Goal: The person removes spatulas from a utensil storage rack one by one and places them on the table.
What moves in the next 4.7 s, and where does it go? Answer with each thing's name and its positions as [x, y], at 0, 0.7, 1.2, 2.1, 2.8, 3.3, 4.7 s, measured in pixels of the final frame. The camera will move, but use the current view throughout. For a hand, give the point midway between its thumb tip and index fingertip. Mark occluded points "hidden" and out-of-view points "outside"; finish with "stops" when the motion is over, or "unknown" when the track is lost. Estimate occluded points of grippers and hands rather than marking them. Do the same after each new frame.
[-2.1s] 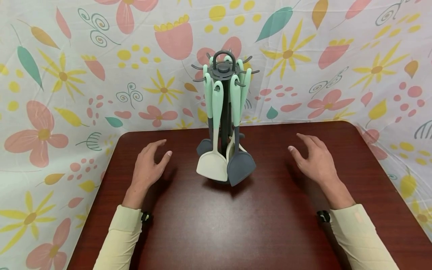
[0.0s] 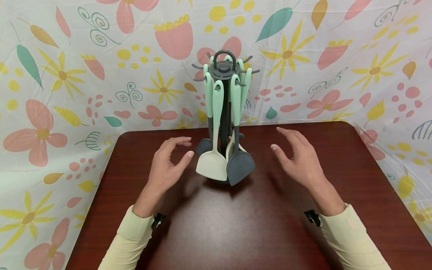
left hand: [199, 146] [211, 146] [216, 144] [221, 141] [223, 138] [226, 135] [231, 135]
right hand: [282, 137] [275, 138] [272, 138] [263, 139] [255, 142] [247, 146] [245, 146]

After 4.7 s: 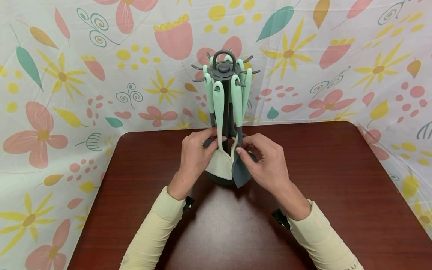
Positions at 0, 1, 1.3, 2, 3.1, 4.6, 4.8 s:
dark gray spatula with mint handle: [240, 140] [244, 139] [246, 140] [261, 140] [281, 147] [292, 167] [292, 168]
right hand: [245, 147] [249, 148] [251, 148] [263, 149] [284, 158] [296, 176] [297, 177]

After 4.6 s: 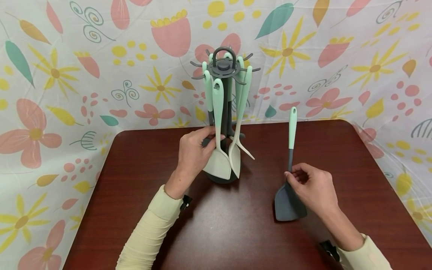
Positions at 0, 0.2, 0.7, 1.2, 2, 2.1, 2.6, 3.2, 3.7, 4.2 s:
dark gray spatula with mint handle: [290, 166] [290, 167] [288, 172] [285, 173] [281, 175] [281, 175] [281, 174] [281, 174] [281, 174] [284, 198]
right hand: [294, 174] [295, 175] [295, 179] [293, 180] [290, 181] [289, 181] [290, 180] [291, 181] [291, 177] [289, 168]

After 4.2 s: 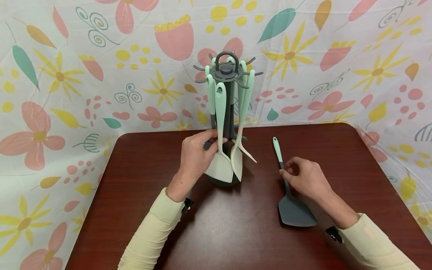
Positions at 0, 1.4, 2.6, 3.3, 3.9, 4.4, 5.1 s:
right hand: [291, 171] [266, 144] [251, 130] [247, 134] stops

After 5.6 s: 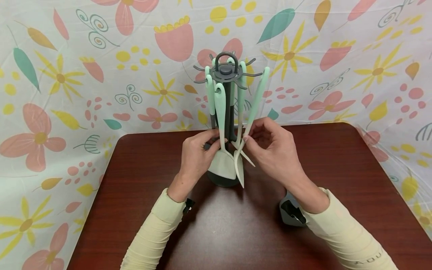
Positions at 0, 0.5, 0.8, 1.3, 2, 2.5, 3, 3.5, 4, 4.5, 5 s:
cream spatula with mint handle: [247, 133] [252, 135] [255, 136] [262, 140] [280, 139] [297, 136] [303, 136] [302, 137] [301, 141] [300, 147] [298, 154]
right hand: [253, 135] [257, 138] [261, 140] [268, 144] [285, 144] [303, 139] [310, 137] [310, 136] [308, 138] [308, 142] [306, 146]

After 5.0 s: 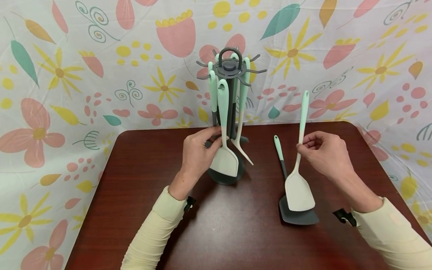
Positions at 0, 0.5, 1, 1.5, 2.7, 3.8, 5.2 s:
cream spatula with mint handle: [299, 153] [297, 156] [295, 163] [293, 168] [291, 174] [291, 179] [290, 179]
right hand: [308, 145] [306, 148] [303, 154] [300, 158] [296, 167] [295, 173] [295, 173]

